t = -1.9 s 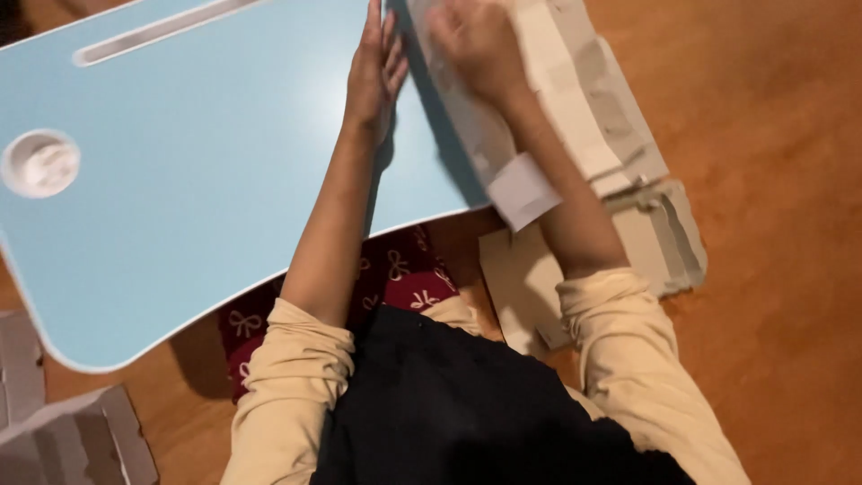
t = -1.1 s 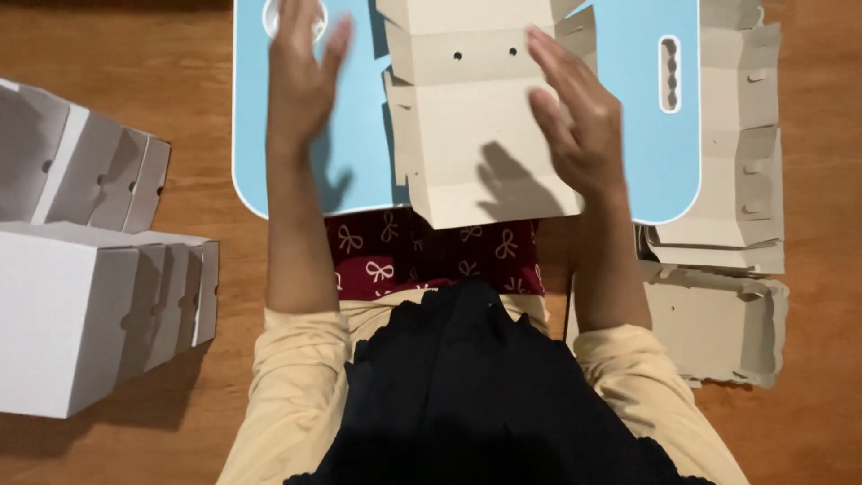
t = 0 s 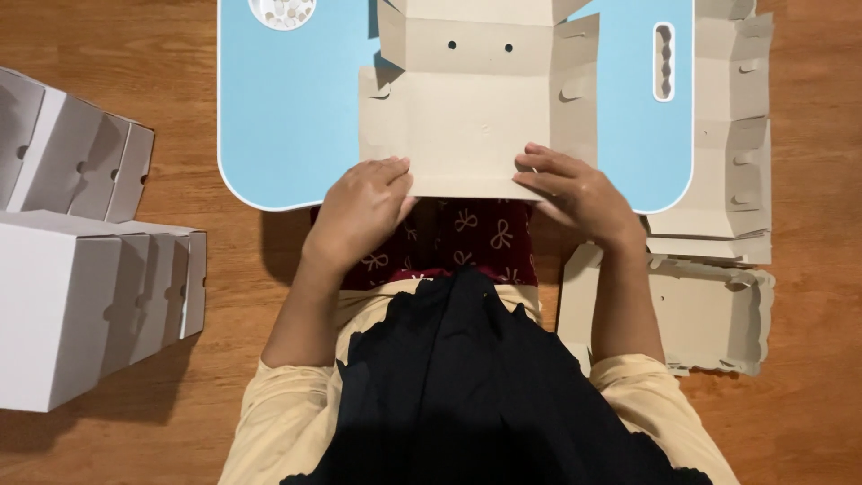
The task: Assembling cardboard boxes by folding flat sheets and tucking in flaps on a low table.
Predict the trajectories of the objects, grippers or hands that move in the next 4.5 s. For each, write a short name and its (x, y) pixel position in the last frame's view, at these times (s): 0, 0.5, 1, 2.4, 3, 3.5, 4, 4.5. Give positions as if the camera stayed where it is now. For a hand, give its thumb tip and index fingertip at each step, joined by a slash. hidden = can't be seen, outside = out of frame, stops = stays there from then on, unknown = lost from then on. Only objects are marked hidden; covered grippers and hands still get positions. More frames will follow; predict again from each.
white and tan cardboard box blank with two holes: (480, 84) (477, 72) (478, 72) (479, 71) (474, 70) (473, 69) stops
left hand: (416, 197)/(407, 181) (412, 151)/(392, 152) (442, 160)/(465, 133) (466, 128)/(430, 46) (334, 100)/(274, 44) (458, 139)/(427, 66) (369, 71)/(310, 18) (374, 79)/(317, 15)
right hand: (531, 201)/(517, 180) (549, 150)/(547, 136) (536, 148)/(534, 128) (522, 196)/(518, 149) stops

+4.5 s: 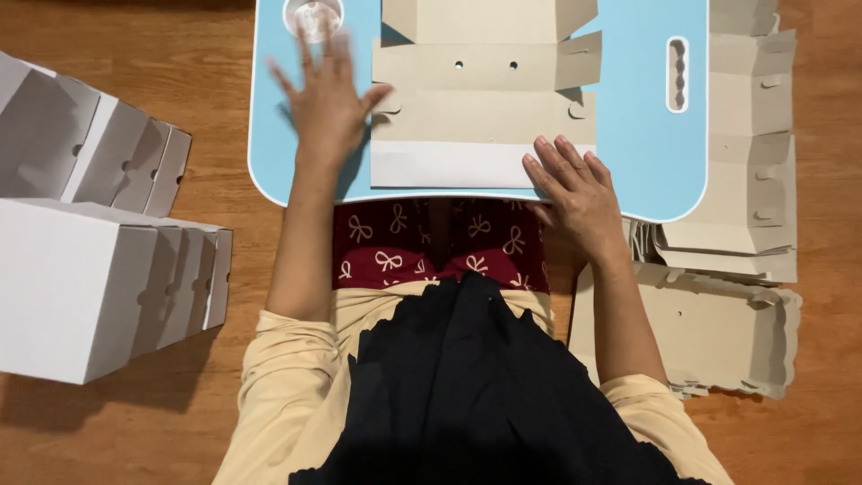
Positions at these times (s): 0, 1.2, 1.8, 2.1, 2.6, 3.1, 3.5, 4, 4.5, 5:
white and tan cardboard box blank with two holes: (485, 84) (486, 93) (495, 85) (501, 87) (502, 86) (494, 84) (492, 87) (489, 92) (498, 78) (496, 81)
left hand: (397, 89)/(347, 31) (391, 201)/(426, 157) (384, 147)/(396, 125) (385, 90)/(388, 87) (401, 63)/(395, 71) (464, 110)/(490, 67) (495, 134)/(497, 78) (451, 130)/(458, 78) (460, 120)/(461, 80) (436, 62)/(427, 29)
right hand: (533, 198)/(526, 160) (554, 195)/(553, 149) (586, 191)/(568, 170) (596, 164)/(588, 154) (601, 111)/(599, 102) (570, 117)/(611, 80) (482, 108)/(493, 65) (456, 122)/(459, 77) (515, 2)/outside (555, 8)/(549, 2)

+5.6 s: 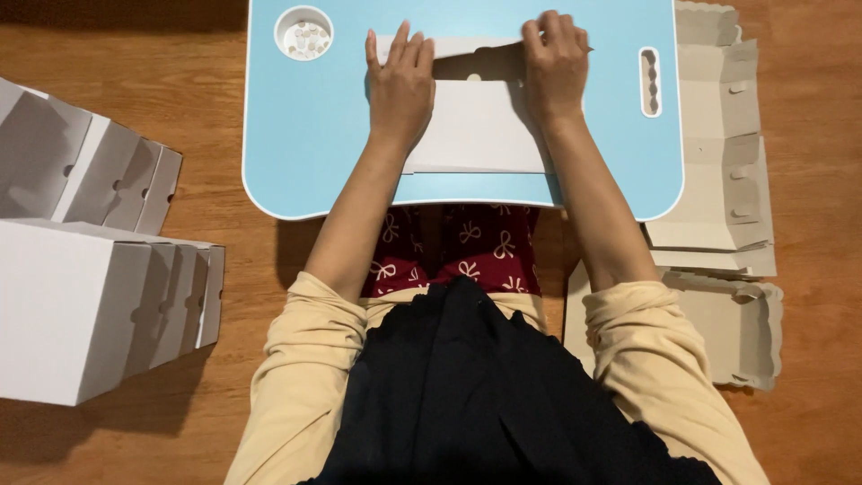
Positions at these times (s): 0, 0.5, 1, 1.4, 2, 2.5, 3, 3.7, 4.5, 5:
left hand: (417, 66)/(434, 36) (459, 85)/(465, 54) (450, 85)/(453, 46) (482, 85)/(476, 42) (420, 80)/(406, 37) (510, 114)/(503, 68) (432, 117)/(418, 72) (433, 118)/(420, 72) (498, 96)/(482, 51) (365, 82)/(328, 44)
right hand: (550, 38)/(536, 37) (527, 73)/(524, 58) (498, 75)/(536, 43) (495, 69)/(526, 37) (464, 79)/(499, 43) (513, 71)/(549, 41) (458, 88)/(487, 48) (461, 107)/(483, 66) (521, 81)/(549, 46) (572, 87)/(601, 54)

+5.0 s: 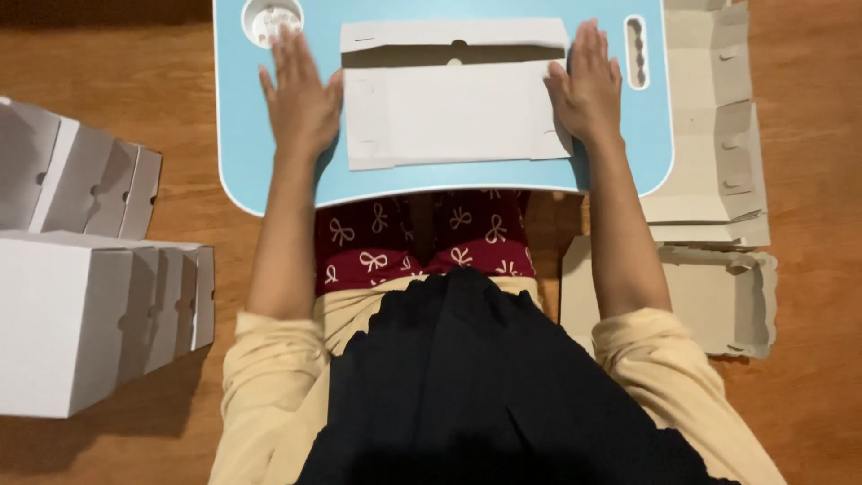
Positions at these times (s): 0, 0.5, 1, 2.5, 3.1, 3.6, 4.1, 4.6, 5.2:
white and tan cardboard box blank with two holes: (457, 94) (451, 90) (455, 85) (458, 76) (454, 78) (458, 75) (469, 75) (465, 72) (460, 73)
left hand: (339, 67)/(298, 28) (352, 122)/(344, 91) (342, 109)/(312, 64) (355, 155)/(363, 159) (410, 189)/(385, 137) (403, 160)/(405, 130) stops
right hand: (554, 61)/(584, 24) (556, 102)/(590, 59) (557, 104)/(595, 53) (583, 150)/(573, 143) (538, 175)/(571, 124) (532, 142)/(528, 116) (554, 139)/(567, 97) (565, 142)/(586, 91) (551, 127)/(575, 91)

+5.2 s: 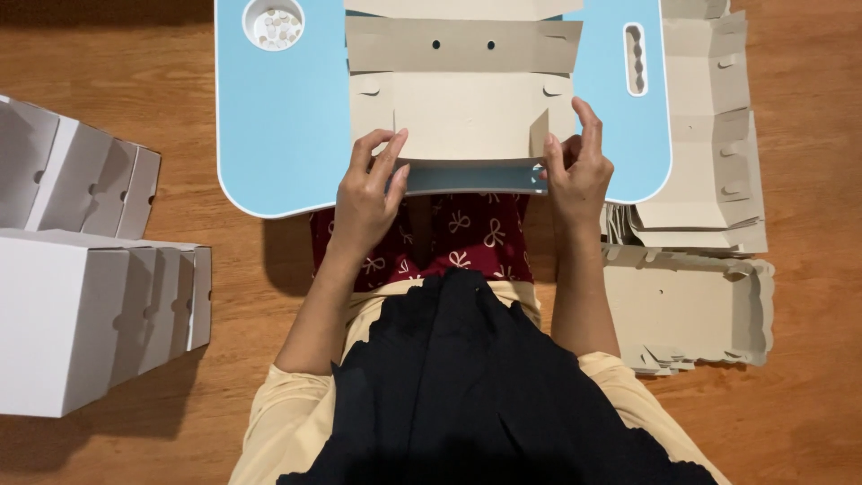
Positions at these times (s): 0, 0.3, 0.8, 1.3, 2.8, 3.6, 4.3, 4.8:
white and tan cardboard box blank with two holes: (462, 81) (464, 78) (464, 78) (459, 75) (462, 67) (468, 55) (457, 49) (453, 59)
left hand: (407, 163)/(406, 131) (456, 171)/(455, 146) (543, 161)/(548, 150) (533, 159)/(530, 146) (529, 152)/(530, 144) (530, 157)/(533, 146) (531, 154)/(539, 139) (532, 150)/(544, 136)
right hand: (553, 135)/(577, 100) (593, 135)/(624, 105) (558, 139)/(583, 103) (550, 137)/(562, 108) (529, 139)/(533, 123) (526, 141)/(535, 125) (534, 141)/(539, 123) (539, 130)/(544, 125)

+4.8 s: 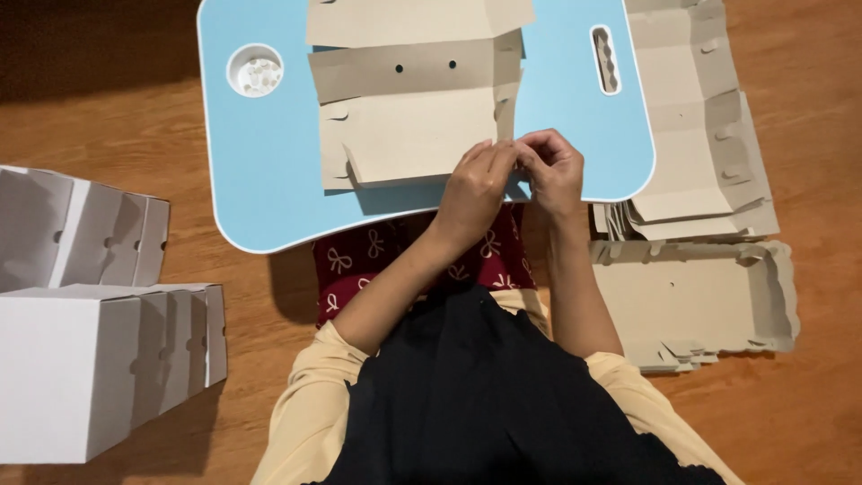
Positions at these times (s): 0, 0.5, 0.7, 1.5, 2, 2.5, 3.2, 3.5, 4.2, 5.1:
white and tan cardboard box blank with two holes: (423, 86) (409, 111) (412, 112) (434, 120) (437, 118) (441, 116) (440, 113) (444, 110) (432, 105) (426, 112)
left hand: (510, 163)/(519, 149) (308, 167)/(294, 149) (337, 182)/(321, 160) (408, 187)/(406, 176) (411, 189)/(410, 176) (415, 191)/(413, 180) (401, 184)/(386, 163) (346, 169)/(340, 157) (530, 20)/(513, 33) (474, 110)/(489, 94)
right hand: (517, 142)/(522, 137) (527, 141)/(517, 138) (430, 179)/(417, 170) (430, 189)/(425, 164) (427, 191)/(419, 169) (424, 192)/(418, 178) (412, 200)/(403, 181) (573, 69)/(567, 49) (521, 113)/(515, 118) (511, 110)/(518, 120)

